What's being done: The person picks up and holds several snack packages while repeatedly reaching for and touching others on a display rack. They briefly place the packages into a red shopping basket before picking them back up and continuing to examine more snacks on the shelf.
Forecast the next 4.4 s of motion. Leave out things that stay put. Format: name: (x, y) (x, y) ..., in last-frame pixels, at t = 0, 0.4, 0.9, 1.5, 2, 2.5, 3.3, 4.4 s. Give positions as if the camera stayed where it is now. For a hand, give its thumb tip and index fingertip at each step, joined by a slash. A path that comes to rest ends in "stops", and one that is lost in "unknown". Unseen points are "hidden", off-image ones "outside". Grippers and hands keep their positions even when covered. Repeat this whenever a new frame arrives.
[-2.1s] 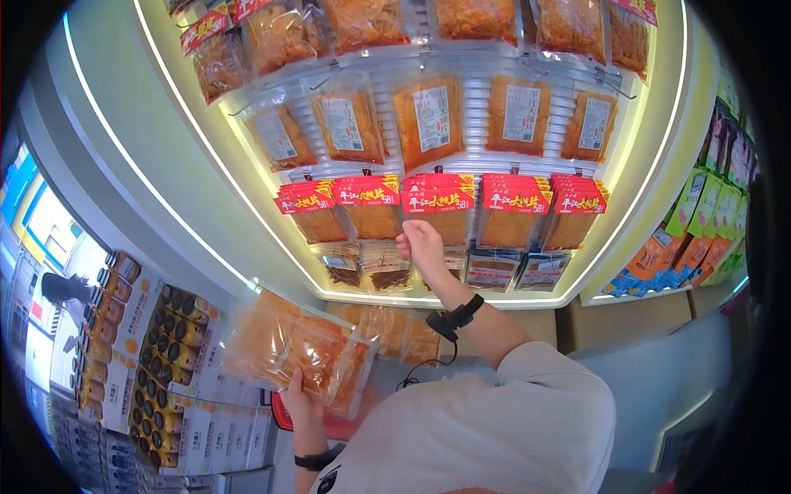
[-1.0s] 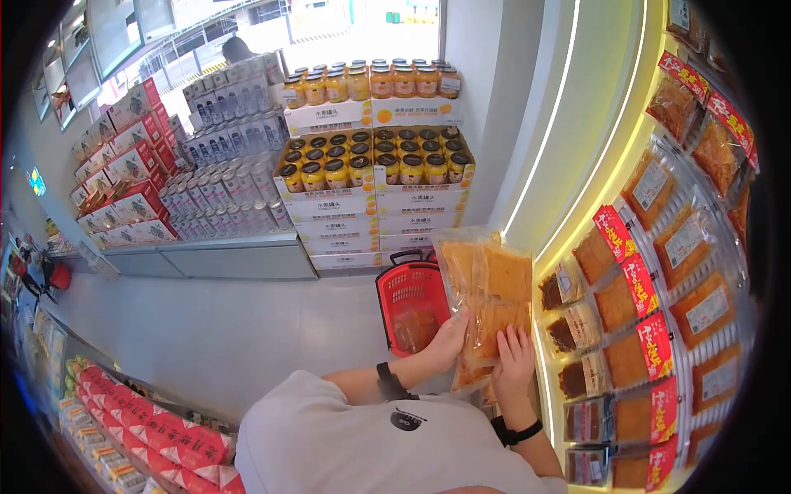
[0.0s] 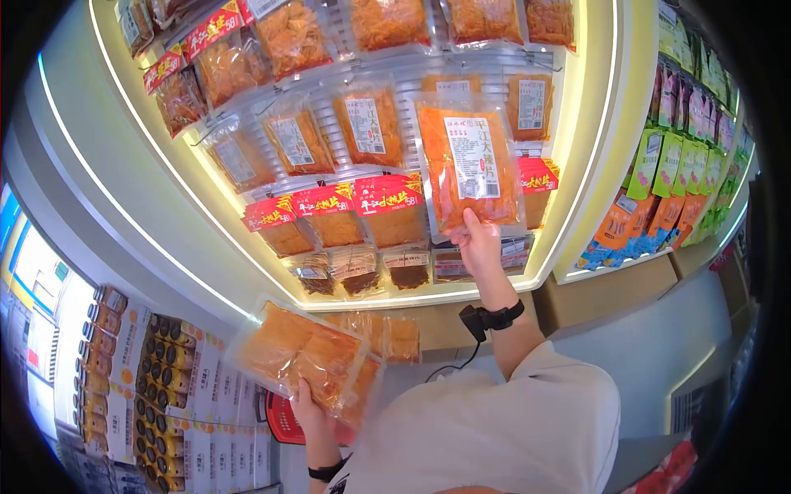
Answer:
stack of clear orange snack packets: (309, 361) (321, 347) (329, 353) (351, 350) (369, 336) (387, 273) (440, 252) (432, 284)
orange snack packet with white label: (467, 161) (480, 139) (477, 133) (467, 127) (455, 112) stops
orange snack packet with white label: hidden hidden hidden hidden hidden hidden (467, 216) (608, 115)
left hand: (300, 382)/(299, 370) (313, 369)/(312, 357) (319, 375)/(318, 363) (341, 371)/(337, 358) (361, 356)/(356, 344) (394, 305)/(373, 288) (445, 287)/(426, 263) (410, 309)/(391, 288)
right hand: (467, 212)/(459, 205) (481, 189)/(475, 182) (476, 179)/(469, 174) (470, 167)/(464, 168) (461, 162)/(452, 183) (466, 330)/(439, 300) (508, 255)/(509, 238) (583, 171)/(589, 162)

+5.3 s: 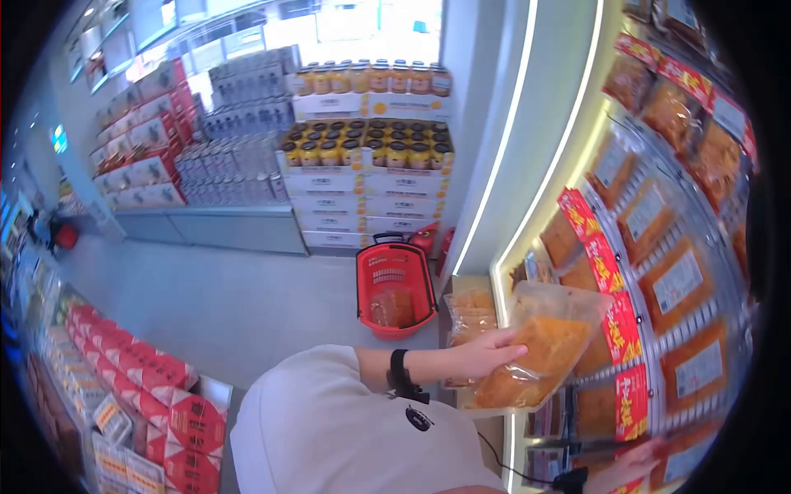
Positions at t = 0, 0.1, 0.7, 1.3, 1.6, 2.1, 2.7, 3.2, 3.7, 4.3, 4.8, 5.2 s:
stack of clear orange snack packets: (541, 354) (526, 350) (455, 315) (460, 310) (465, 318) (425, 313) (432, 277) (425, 248) (418, 259) (559, 284) (563, 194) (581, 149)
left hand: (525, 349)/(537, 339) (520, 342)/(532, 331) (447, 314)/(459, 292) (451, 307)/(458, 289) (448, 320)/(462, 301) (397, 292)/(411, 278) (402, 285)/(391, 246) (400, 280)/(412, 264) (390, 265)/(410, 255) (383, 250)/(393, 255) (425, 232)/(433, 236) (428, 227)/(434, 231)
right hand: (652, 432)/(663, 425) (653, 382)/(663, 369) (572, 346)/(594, 323) (556, 350)/(584, 328) (522, 336)/(542, 309) (458, 323)/(461, 298) (457, 284)/(451, 281) (426, 290)/(446, 264) (427, 298)/(427, 293) (540, 315)/(545, 312) (547, 228)/(549, 228) (575, 174)/(574, 175)

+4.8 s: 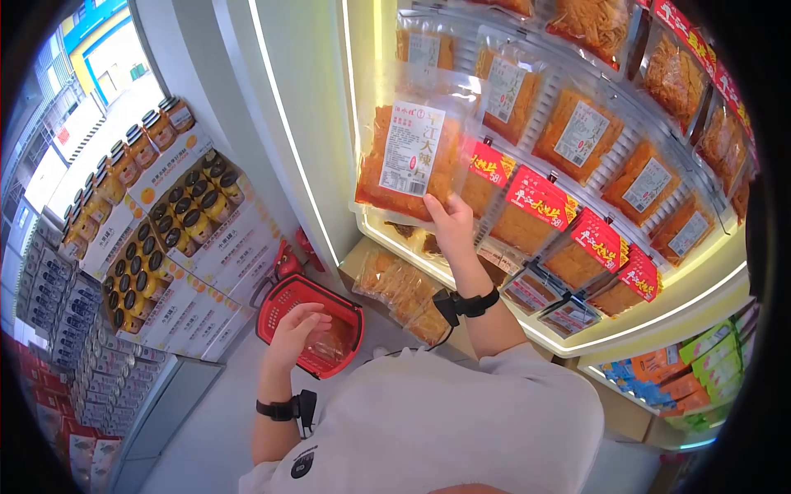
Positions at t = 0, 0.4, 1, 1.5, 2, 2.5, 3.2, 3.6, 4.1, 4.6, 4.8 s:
stack of clear orange snack packets: (414, 146) (395, 75) (393, 71) (420, 62) hidden hidden hidden hidden hidden (422, 59) (422, 59)
stack of clear orange snack packets: (423, 314) (423, 314) (423, 314) (423, 314) (423, 314) (423, 314) (424, 310) (419, 307) (388, 301) (255, 253) (216, 281)
orange snack packet with white label: hidden hidden hidden hidden hidden hidden hidden hidden hidden (386, 224) (449, 166)
left hand: (315, 316)/(322, 308) (309, 303)/(315, 297) (300, 310)/(305, 303) (299, 312)/(305, 307) (302, 318)/(308, 315) (321, 340)/(319, 341) (402, 287)/(393, 277) (415, 309)/(416, 306) (390, 323)/(389, 318) (282, 284)/(259, 274) (240, 307)/(217, 298)
right hand: (427, 198)/(426, 192) (407, 109)/(404, 110) (400, 100)/(399, 98) (425, 96)/(430, 96) (433, 240)/(429, 243) (427, 309)/(437, 311) (436, 312)/(451, 321) (425, 308)/(438, 312) (380, 325)/(399, 315) (419, 249)/(415, 239) (480, 196)/(476, 194)

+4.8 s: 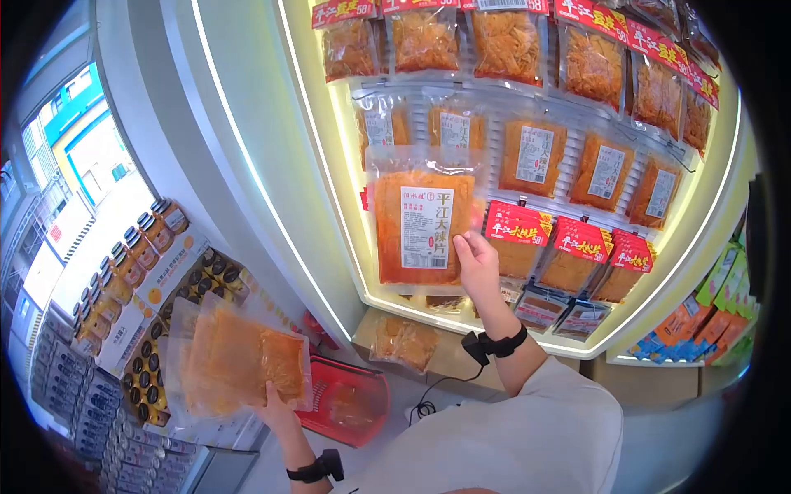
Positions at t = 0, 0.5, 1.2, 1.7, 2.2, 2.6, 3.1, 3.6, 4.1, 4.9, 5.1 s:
stack of clear orange snack packets: (241, 364) (242, 378) (251, 375) (266, 375) (259, 414) outside outside outside (286, 442) (310, 423) (308, 429)
orange snack packet with white label: (424, 222) (441, 161) (445, 156) (455, 143) stops
orange snack packet with white label: hidden hidden hidden hidden hidden outside (285, 467) (414, 272) (556, 220) (551, 183) (544, 175)
left hand: (269, 383)/(246, 379) (272, 399)/(255, 394) (281, 398)/(258, 391) (295, 401)/(264, 391) (311, 442)/(292, 425) outside outside outside (291, 484)/(283, 463) (311, 464)/(308, 442) (311, 470)/(307, 449)
right hand: (456, 239)/(452, 238) (466, 169)/(464, 168) (467, 162)/(463, 163) (481, 177)/(493, 168) (350, 455)/(323, 437) (344, 481)/(328, 488) (338, 443)/(320, 423) (438, 304)/(430, 295) (535, 266)/(535, 254) (533, 218)/(533, 208) (527, 205)/(525, 200)

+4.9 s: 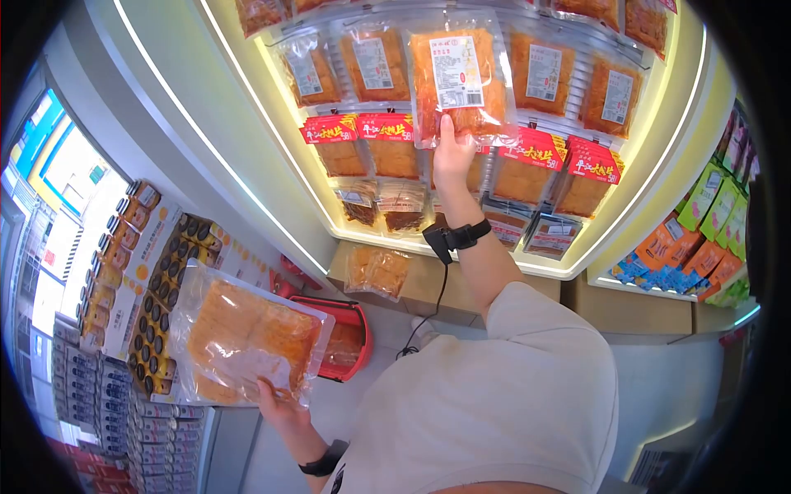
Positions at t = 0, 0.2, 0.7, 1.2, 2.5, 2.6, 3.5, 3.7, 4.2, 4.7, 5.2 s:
stack of clear orange snack packets: (251, 342) (249, 349) hidden hidden (285, 362) (298, 346) (310, 344) (314, 338) (389, 251) (609, 143) (647, 133)
orange snack packet with white label: hidden hidden hidden (219, 446) (510, 110) (532, 105) (546, 86) (543, 79) stops
left hand: (254, 382)/(255, 363) (255, 389)/(255, 370) (249, 409)/(240, 393) (268, 467)/(252, 456) (318, 373)/(295, 355) (332, 362)/(307, 343) (339, 360)/(310, 343) (342, 357)/(313, 340) (448, 291)/(435, 266) (550, 307)/(550, 247) (563, 306)/(562, 264)
right hand: (445, 118)/(447, 109) (443, 108)/(443, 104) (388, 186)/(386, 182) (280, 436)/(244, 434) (517, 164)/(522, 145) (531, 152)/(536, 137) (543, 122)/(539, 120) (542, 111)/(533, 116) (456, 282)/(459, 256) (584, 197)/(579, 188) (633, 176)/(632, 163)

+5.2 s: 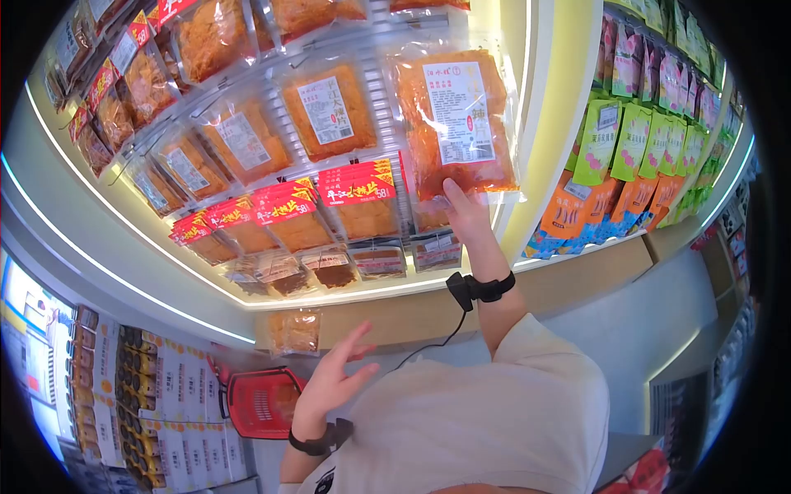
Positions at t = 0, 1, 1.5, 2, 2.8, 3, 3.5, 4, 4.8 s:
stack of clear orange snack packets: (456, 117) (431, 102) (427, 93) stops
bunch of clear orange snack packets: (294, 332) (294, 332) (294, 332) (294, 332) (294, 332) (294, 332) (303, 332) stops
left hand: (376, 369)/(366, 325) (383, 369)/(373, 330) (373, 379)/(360, 340) (357, 400)/(352, 369) (256, 375)/(250, 371) (268, 367)/(260, 365) (279, 343)/(270, 344) (294, 337)/(289, 344) (293, 340)/(297, 340)
right hand: (445, 183)/(444, 165) (428, 148)/(425, 149) (429, 149)/(418, 155) (385, 224)/(380, 229) (297, 341)/(302, 339) (280, 336)/(281, 324) (303, 340)/(295, 329) (303, 322)/(310, 305) (299, 333)/(305, 324)

